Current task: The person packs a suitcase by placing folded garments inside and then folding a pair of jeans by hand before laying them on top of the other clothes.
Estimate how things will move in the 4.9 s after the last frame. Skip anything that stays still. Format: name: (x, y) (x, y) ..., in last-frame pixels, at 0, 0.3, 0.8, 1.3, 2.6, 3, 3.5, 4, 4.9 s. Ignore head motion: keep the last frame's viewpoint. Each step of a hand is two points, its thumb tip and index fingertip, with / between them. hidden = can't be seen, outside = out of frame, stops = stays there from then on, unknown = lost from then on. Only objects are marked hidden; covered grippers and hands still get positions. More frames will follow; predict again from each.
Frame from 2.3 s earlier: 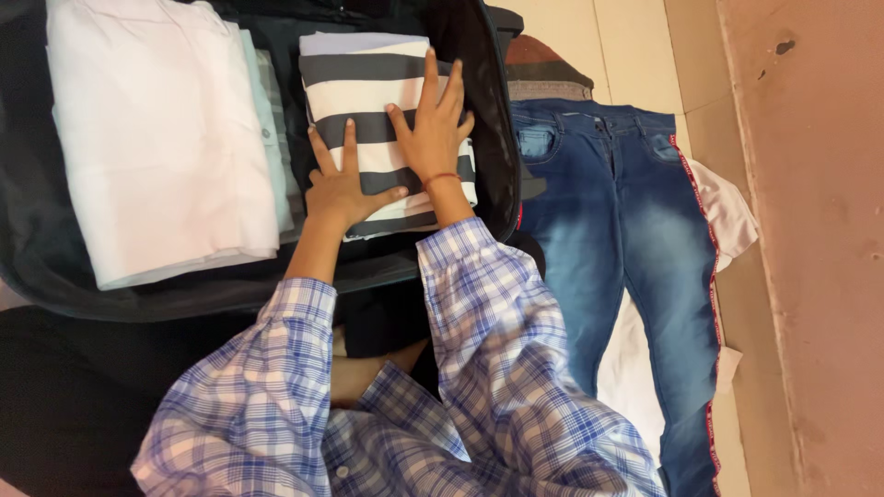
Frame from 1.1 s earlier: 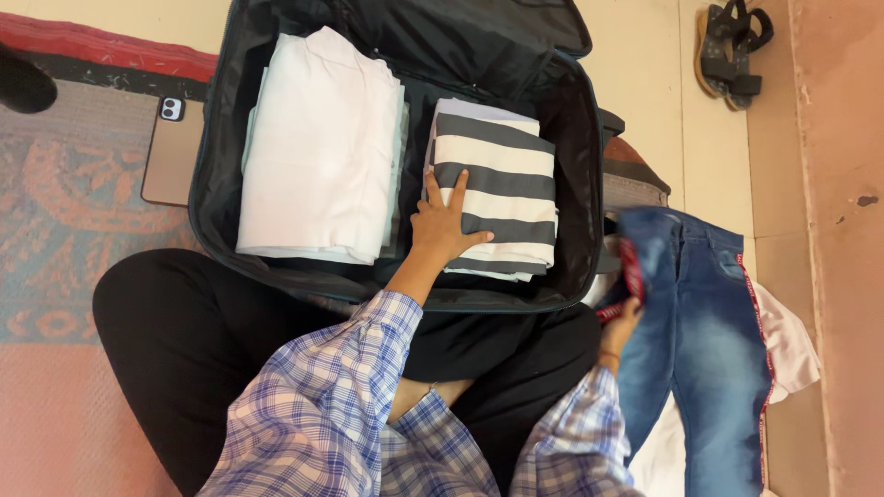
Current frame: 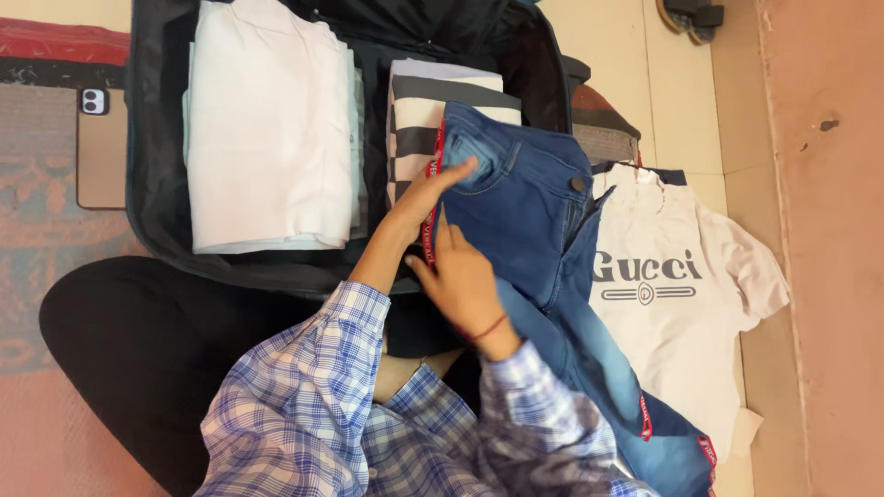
blue jeans with red side stripes: (550, 297) (549, 298) (552, 302) (548, 303) (535, 309) (492, 338) (364, 292) (406, 271) (397, 268)
left hand: (471, 163)/(457, 157) (462, 175)/(462, 164) (457, 174)/(456, 164) (453, 174)/(455, 166) (456, 185)/(450, 155) (370, 229)/(365, 191) (124, 93)/(46, 35) (329, 121)/(326, 102) (353, 142)/(345, 123)
right hand: (404, 267)/(424, 217) (415, 272)/(438, 227) (501, 385)/(527, 380) (564, 405)/(558, 426) (581, 277)/(582, 278) (651, 272)/(679, 262) (583, 92)/(608, 66) (449, 144)/(456, 117) (389, 136)/(388, 125)

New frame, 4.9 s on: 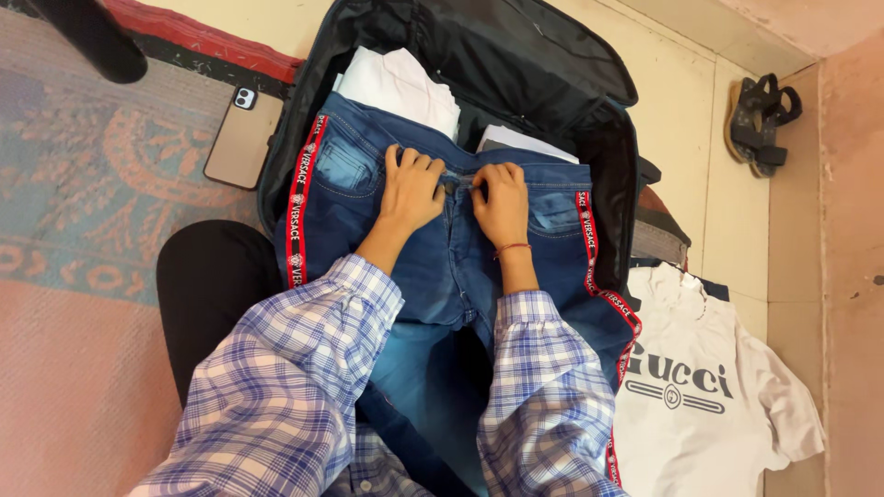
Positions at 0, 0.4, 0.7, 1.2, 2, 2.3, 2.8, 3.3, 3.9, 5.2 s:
left hand: (441, 187)/(439, 170) (446, 175)/(442, 165) (449, 165)/(443, 155) (451, 162)/(445, 153) (471, 212)/(473, 200) (471, 229)/(470, 221) (464, 235)/(465, 230) (453, 231)/(450, 227) (456, 228)/(456, 221) (465, 198)/(463, 194)
right hand: (475, 189)/(478, 180) (479, 183)/(480, 174) (491, 175)/(495, 166) (494, 192)/(497, 182) (522, 171)/(530, 162) (514, 171)/(524, 164) (508, 169)/(519, 162) (455, 217)/(478, 232) (445, 237)/(475, 246) (457, 272)/(485, 291)

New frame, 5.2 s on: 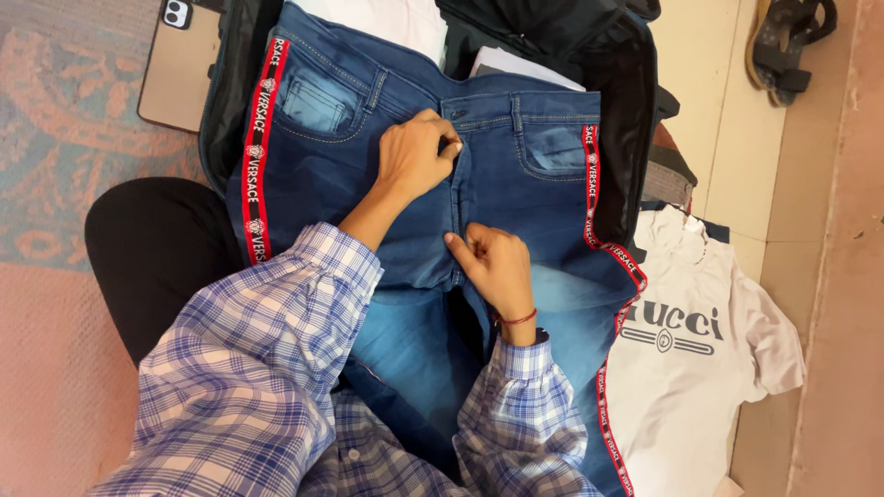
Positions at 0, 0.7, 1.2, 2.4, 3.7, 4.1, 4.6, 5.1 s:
left hand: (457, 147)/(453, 142) (463, 151)/(458, 150) (442, 164)/(439, 164) (467, 131)/(454, 131) (459, 128)/(454, 125) (452, 174)/(447, 161) (442, 129)/(435, 101) (446, 116)/(443, 108)
right hand: (447, 235)/(478, 256) (447, 231)/(466, 255) (454, 142)/(470, 139) (426, 246)/(473, 267) (488, 114)/(483, 94) (480, 121)/(475, 107) (480, 134)/(475, 127) (472, 121)/(477, 111)

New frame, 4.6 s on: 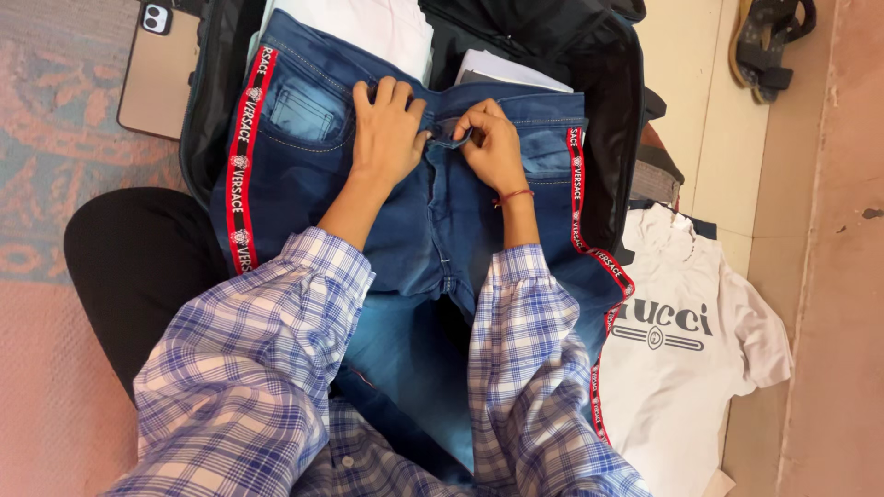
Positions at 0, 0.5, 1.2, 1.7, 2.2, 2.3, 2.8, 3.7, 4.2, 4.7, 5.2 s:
left hand: (427, 136)/(419, 108) (430, 123)/(427, 115) (433, 102)/(418, 116) (439, 113)/(422, 119) (443, 122)/(429, 123) (437, 113)/(428, 122) (438, 121)/(417, 119) (432, 134)/(421, 124) (434, 131)/(424, 130) (438, 127)/(426, 130) (444, 151)/(423, 130)
right hand: (464, 141)/(459, 133) (456, 128)/(461, 118) (463, 145)/(465, 128) (444, 141)/(448, 132) (441, 132)/(446, 114) (442, 135)/(446, 117) (433, 149)/(445, 126) (439, 143)/(444, 120) (446, 142)/(450, 111) (446, 124)/(454, 107) (446, 122)/(455, 109)

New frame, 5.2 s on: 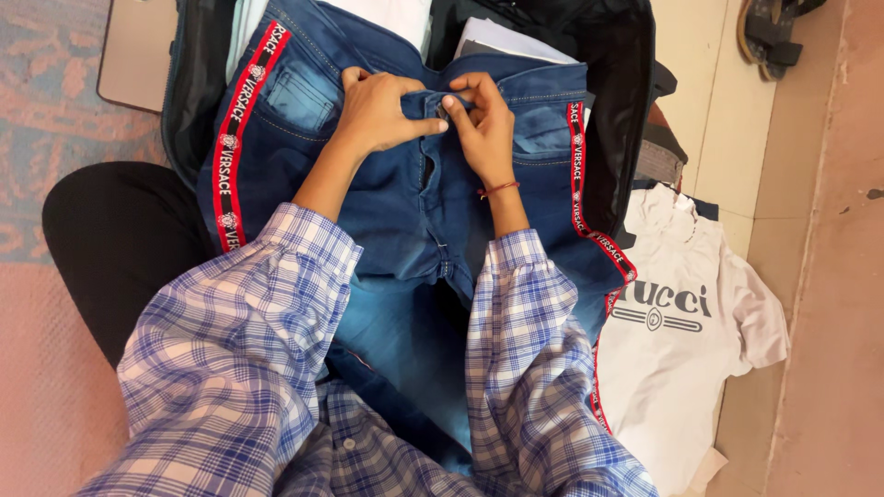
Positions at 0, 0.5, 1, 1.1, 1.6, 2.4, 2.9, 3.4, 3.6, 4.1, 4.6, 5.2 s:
left hand: (442, 130)/(421, 108) (432, 130)/(425, 106) (441, 121)/(419, 98) (439, 117)/(418, 104) (433, 97)/(421, 99) (433, 98)/(427, 110) (433, 128)/(431, 105) (437, 77)/(418, 68) (433, 65)/(414, 60) (407, 48)/(388, 33) (341, 58)/outside (298, 113)/(275, 75)
right hand: (445, 99)/(454, 85) (443, 126)/(446, 81) (444, 124)/(454, 63) (442, 122)/(457, 61) (444, 115)/(440, 87) (449, 100)/(457, 68) (451, 104)/(453, 81) (456, 95)/(469, 76) (489, 79)/(512, 65) (492, 85)/(515, 83) (557, 101)/(593, 111) (548, 157)/(573, 155)

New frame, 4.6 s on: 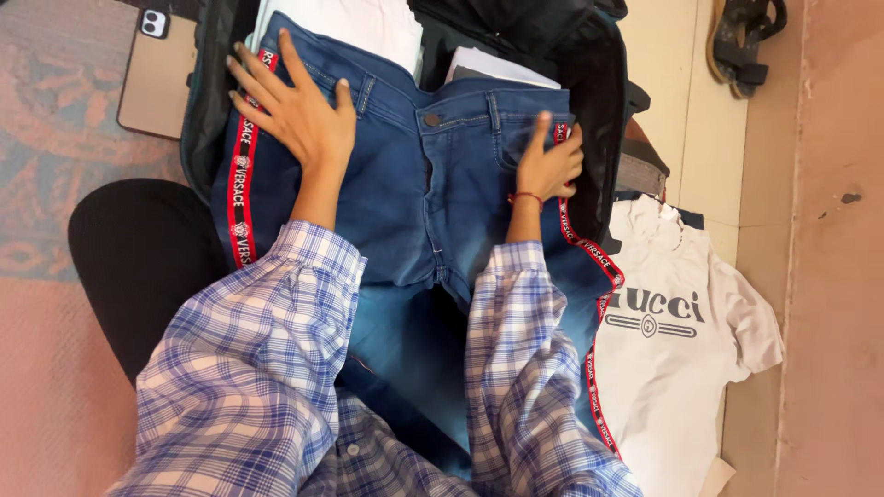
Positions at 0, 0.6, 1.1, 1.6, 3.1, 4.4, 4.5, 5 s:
blue jeans with red side stripes: (441, 268) (440, 250) (438, 238) (503, 97) (494, 95) (500, 90) (497, 87) (495, 96)
left hand: (342, 80)/(275, 29) (304, 129)/(283, 94) outside outside (344, 121)/(306, 57) (331, 263)/(302, 246) (331, 250)/(297, 234) (303, 369)/(335, 336)
right hand: (543, 114)/(577, 123) (537, 165)/(560, 162) (716, 71)/(725, 41) outside (443, 313)/(470, 293) (586, 340)/(601, 323) (546, 337)/(566, 340) (464, 358)/(487, 341)

